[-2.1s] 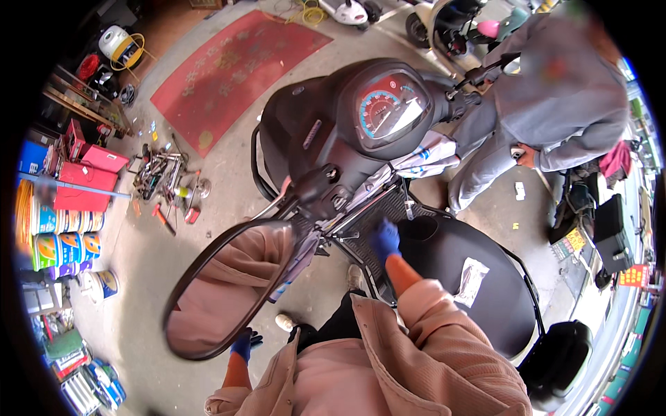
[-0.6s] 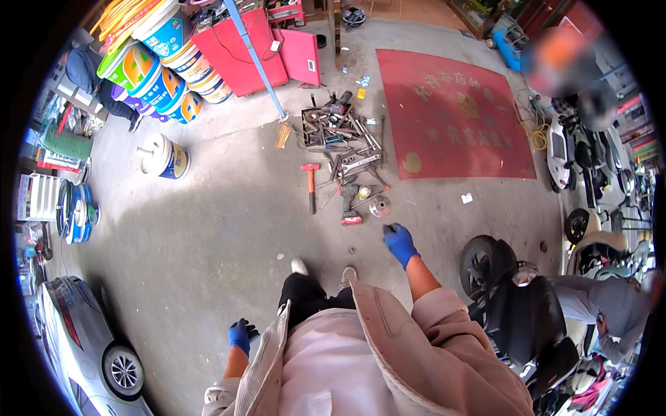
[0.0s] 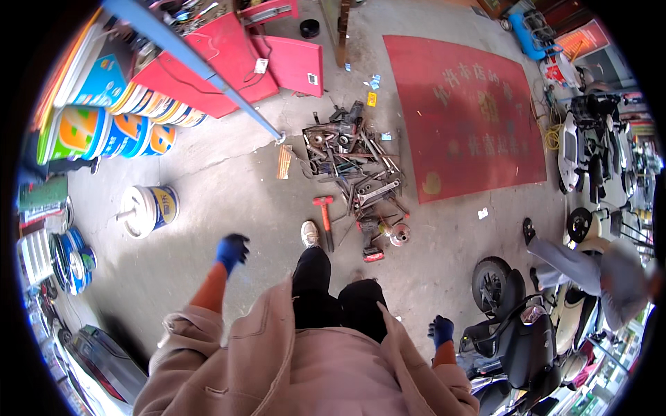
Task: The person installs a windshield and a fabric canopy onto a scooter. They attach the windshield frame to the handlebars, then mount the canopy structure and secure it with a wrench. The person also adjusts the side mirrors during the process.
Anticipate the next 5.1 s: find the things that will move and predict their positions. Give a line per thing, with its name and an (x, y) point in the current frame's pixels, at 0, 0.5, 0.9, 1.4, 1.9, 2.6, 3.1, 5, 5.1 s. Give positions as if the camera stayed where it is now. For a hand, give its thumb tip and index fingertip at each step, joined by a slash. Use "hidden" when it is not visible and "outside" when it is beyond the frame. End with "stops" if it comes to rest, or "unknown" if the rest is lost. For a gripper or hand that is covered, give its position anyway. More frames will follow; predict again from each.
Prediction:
black scooter handlebar with speedometer: (532, 312) (532, 312) (532, 312) (532, 312) (532, 312) (532, 312) (532, 312) (545, 318) (547, 313)
left hand: (244, 239)/(249, 242) (321, 227)/(321, 227) (332, 235)/(329, 236) (328, 233)/(326, 234) (328, 244)/(327, 243) (332, 237)/(329, 237) (313, 247)/(313, 245) (511, 403)/(507, 403) (518, 401)/(515, 400)
right hand: (437, 313)/(433, 318) (359, 212)/(362, 211) (339, 152)/(341, 153) (342, 151)/(345, 155) (336, 145)/(340, 149) (337, 138)/(341, 141) (326, 160)/(325, 158) outside outside

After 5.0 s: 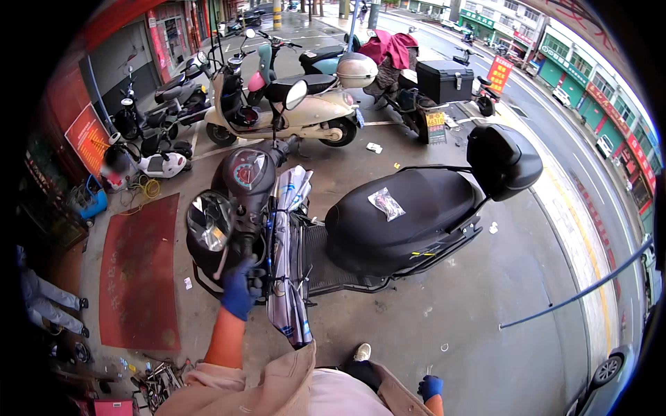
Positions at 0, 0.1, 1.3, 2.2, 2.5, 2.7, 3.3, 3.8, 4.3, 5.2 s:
metal open-end wrench: hidden (432, 360) (222, 212) (240, 206) (248, 192) (238, 203) (226, 212) (227, 196) (281, 182) (222, 150)
black oval side mirror: (208, 220) (208, 220) (208, 220) (208, 220) (208, 220) (208, 220) (208, 220) (164, 207) (223, 151) (223, 130)
black scooter handlebar with speedometer: (250, 182) (244, 182) (246, 195) (247, 201) (246, 202) (245, 203) (245, 203) (245, 202) (238, 216) (246, 201)
left hand: (262, 257)/(268, 262) (237, 256)/(245, 260) (168, 248)/(173, 248) (168, 248)/(168, 256) (168, 249)/(169, 257) (167, 250)/(169, 257) (167, 249)/(170, 255) (165, 251)/(169, 256) (161, 263)/(161, 263) (166, 244)/(168, 247)
right hand: (426, 377)/(425, 380) (430, 362)/(429, 363) (223, 211)/(222, 221) (245, 206)/(240, 214) (257, 193)/(245, 195) (243, 206)/(239, 204) (227, 210)/(225, 211) (232, 197)/(234, 200) (286, 187)/(279, 188) (225, 156)/(221, 161)

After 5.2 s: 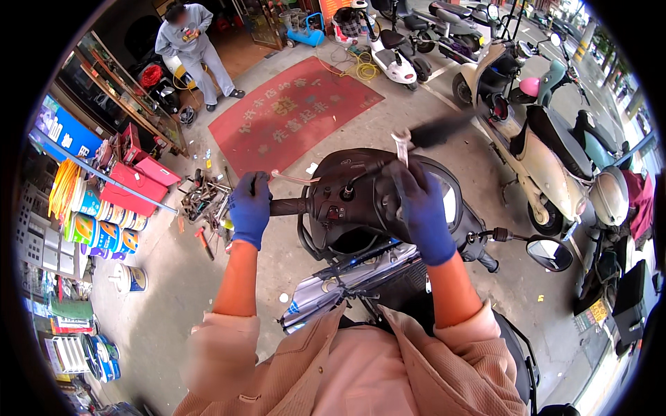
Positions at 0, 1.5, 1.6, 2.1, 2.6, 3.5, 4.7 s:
metal open-end wrench: (403, 158) (446, 239) (443, 240) (485, 284) (516, 233) (522, 219) (502, 257)
black oval side mirror: (439, 129) (413, 95) stops
black oval side mirror: (548, 253) (548, 253) (548, 253) (548, 253) (547, 245) (543, 211) (548, 246)
black scooter handlebar with speedometer: (401, 203) (393, 192) (391, 193) (397, 199) (392, 197) (402, 199) (408, 205)
right hand: (397, 172)/(389, 170) (457, 233)/(447, 229) (455, 232)/(446, 228) (483, 283)/(478, 290) (509, 226)/(499, 227) (504, 216)/(502, 211) (519, 229)/(505, 225)

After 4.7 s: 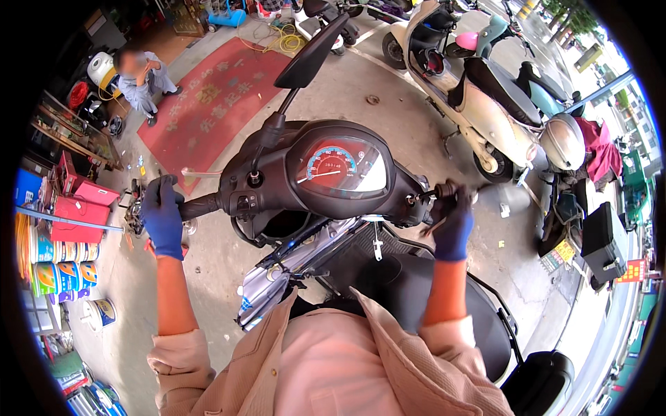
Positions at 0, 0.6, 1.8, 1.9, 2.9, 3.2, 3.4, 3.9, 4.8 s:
metal open-end wrench: (450, 215) (448, 224) (434, 225) (446, 222) (440, 224) (439, 225) (437, 225) (468, 191) (447, 356)
black oval side mirror: (502, 199) (507, 228) (504, 191) (490, 168) (411, 118) (487, 263) (505, 177) (456, 105) (480, 315)
right hand: (465, 183)/(448, 181) (467, 193)/(453, 182) (451, 178)/(453, 174) (447, 169)/(447, 167) (425, 182)/(425, 175) (444, 214)/(446, 202) (452, 177)/(451, 173) (431, 155)/(423, 162) (459, 327)/(458, 333)

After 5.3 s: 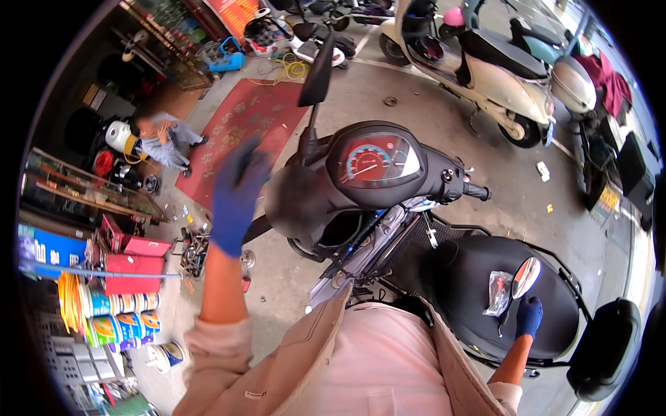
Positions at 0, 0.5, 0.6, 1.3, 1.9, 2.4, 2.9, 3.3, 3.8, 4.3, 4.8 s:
metal open-end wrench: (512, 326) (503, 323) (503, 322) (435, 229) (332, 214) (332, 190) stops
black oval side mirror: (316, 73) (200, 129) (194, 138) (238, 260) (185, 190) (195, 182) (211, 150) (215, 133) (220, 129) (218, 135) (223, 129)
left hand: (260, 161)/(260, 146) (266, 146)/(268, 139) (266, 150)/(270, 143) (295, 191)/(314, 176) (264, 159)/(280, 152) (272, 156)/(289, 150) (280, 148)/(298, 141) (283, 143)/(302, 142) (285, 142)/(308, 137) (284, 146)/(304, 144) (287, 147)/(305, 146)
right hand: (524, 294)/(527, 302) (505, 282)/(506, 275) (506, 275)/(502, 270) (458, 172)/(443, 175) (339, 217)/(336, 221) (339, 187)/(343, 195) (337, 194)/(349, 192) (340, 198)/(353, 191) (344, 199)/(353, 193) (336, 188)/(351, 183) (340, 194)/(352, 189)

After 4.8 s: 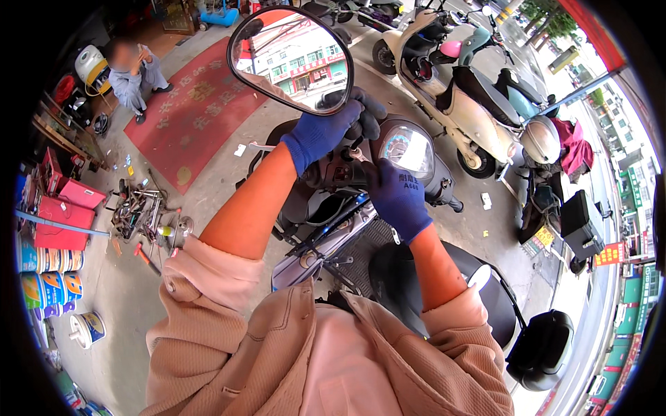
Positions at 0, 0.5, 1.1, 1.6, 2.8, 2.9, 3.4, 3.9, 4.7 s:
metal open-end wrench: (364, 160) (367, 161) (422, 232) (397, 229) (475, 302) hidden hidden hidden hidden
black oval side mirror: (290, 60) (298, 56) (314, 40) (430, 109) hidden hidden (440, 171) (368, 59) (461, 186)
black scooter handlebar with speedometer: (401, 155) (401, 155) (401, 155) (401, 155) (385, 153) (382, 155) (387, 153) (377, 157) (393, 150)
left hand: (359, 108)/(377, 115) (361, 106)/(373, 117) (367, 92)/(378, 110) (399, 132)/(387, 119) (329, 96)/(341, 95) (340, 104)/(337, 94) (252, 148)/(245, 148) (260, 147)/(245, 161) (263, 144)/(250, 159)
right hand: (371, 170)/(381, 170) (371, 177)/(380, 172) (413, 240)/(421, 244) (392, 232)/(396, 232) (475, 307)/(474, 309) (479, 299)/(479, 302) (404, 179)/(398, 153) (350, 100)/(342, 110) (393, 156)/(382, 142)

